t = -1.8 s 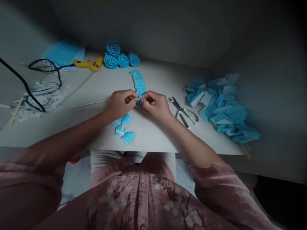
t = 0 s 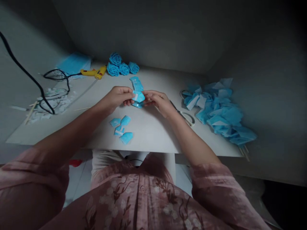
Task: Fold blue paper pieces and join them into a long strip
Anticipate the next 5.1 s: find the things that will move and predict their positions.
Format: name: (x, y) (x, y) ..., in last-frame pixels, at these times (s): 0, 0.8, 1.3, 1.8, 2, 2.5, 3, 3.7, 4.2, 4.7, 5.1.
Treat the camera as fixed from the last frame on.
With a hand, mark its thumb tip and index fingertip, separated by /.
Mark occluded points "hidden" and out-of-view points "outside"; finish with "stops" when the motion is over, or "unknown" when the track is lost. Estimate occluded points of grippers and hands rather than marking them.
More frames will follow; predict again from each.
folded blue paper petal: (139, 97) (141, 103) (141, 99) (140, 101) (140, 101) (140, 100) (143, 94) (140, 95) (139, 101) (140, 98) (140, 98)
white tape backing scrap: (136, 96) (140, 101) hidden hidden hidden hidden (143, 93) (140, 94) hidden hidden hidden
left hand: (137, 97)/(132, 99) (141, 97)/(138, 99) (137, 97)/(138, 100) (137, 98)/(138, 100) (137, 99)/(138, 99) (134, 99)/(138, 99) (132, 92)/(134, 93) (137, 95)/(134, 97) (138, 98)/(137, 99) stops
right hand: (144, 95)/(142, 97) (139, 100)/(143, 102) (140, 96)/(143, 99) (138, 97)/(142, 101) (139, 97)/(140, 100) (141, 98)/(139, 100) (143, 93)/(145, 97) (146, 90)/(146, 91) (140, 99)/(142, 101) stops

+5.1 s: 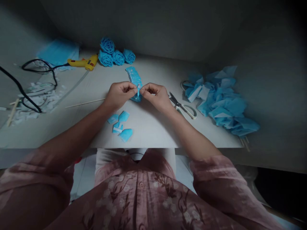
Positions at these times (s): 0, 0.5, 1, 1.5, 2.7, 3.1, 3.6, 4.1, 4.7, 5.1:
folded blue paper petal: (139, 91) (139, 90) (139, 89) (138, 90) (141, 77) (142, 81) stops
white tape backing scrap: hidden hidden (138, 86) (138, 88) (141, 75) hidden hidden hidden hidden hidden
left hand: (137, 91)/(135, 92) (137, 90)/(135, 92) (138, 86)/(132, 91) (137, 90)/(132, 90) (135, 74)/(132, 76) (139, 83)/(139, 84) stops
right hand: (139, 91)/(141, 94) (140, 90)/(141, 94) (142, 85)/(141, 80) (140, 88)/(139, 80) (141, 76)/(145, 81) (140, 80)/(143, 84) (140, 83)/(140, 86) (141, 83)/(140, 86) (141, 84)/(140, 86) (140, 81)/(141, 85)

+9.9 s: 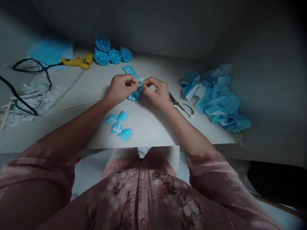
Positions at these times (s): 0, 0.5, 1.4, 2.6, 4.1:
folded blue paper petal: (141, 84) (141, 81) (138, 78) (139, 82) (141, 87)
white tape backing scrap: hidden hidden (138, 77) (139, 80) (141, 85)
left hand: (138, 85)/(138, 87) (134, 80)/(135, 83) (136, 79)/(132, 81) (141, 85)/(135, 88) (138, 84)/(136, 84)
right hand: (139, 85)/(141, 89) (142, 82)/(145, 87) (145, 78)/(144, 79) (140, 82)/(141, 88) (143, 82)/(139, 76)

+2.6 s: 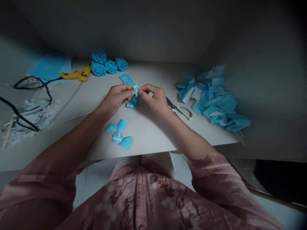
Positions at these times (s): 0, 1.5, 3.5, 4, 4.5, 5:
folded blue paper petal: (136, 90) (138, 95) (139, 93) (139, 94) (137, 95) (135, 98)
white tape backing scrap: (136, 89) (138, 93) hidden (108, 85) hidden hidden
left hand: (138, 93)/(132, 96) (134, 92)/(133, 92) (79, 86)/(78, 75) (111, 80)/(104, 82) (57, 97)/(54, 79) (132, 100)/(131, 102)
right hand: (137, 91)/(138, 96) (140, 90)/(136, 84) (140, 85)/(139, 79) (140, 85)/(138, 80) (137, 87)/(136, 83) (135, 92)/(133, 86)

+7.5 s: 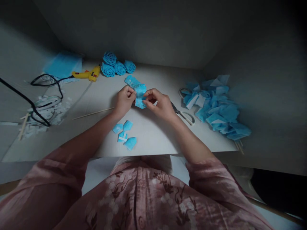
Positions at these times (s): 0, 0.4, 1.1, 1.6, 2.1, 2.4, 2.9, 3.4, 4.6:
folded blue paper petal: (140, 103) (141, 101) (143, 100) (140, 104) (142, 102) (142, 100) (142, 97) stops
left hand: (134, 93)/(133, 94) (136, 94)/(135, 95) (138, 91)/(134, 93) (139, 96)/(135, 90) (140, 96)/(139, 89) (139, 93)/(139, 90) (139, 95)/(136, 87) (141, 97)/(138, 89) (140, 96)/(137, 85)
right hand: (143, 102)/(143, 99) (144, 101)/(143, 96) (146, 100)/(145, 94) (143, 104)/(140, 99) (146, 101)/(142, 95) (148, 100)/(144, 94) (152, 88)/(151, 85) (143, 97)/(143, 86) (146, 97)/(144, 86)

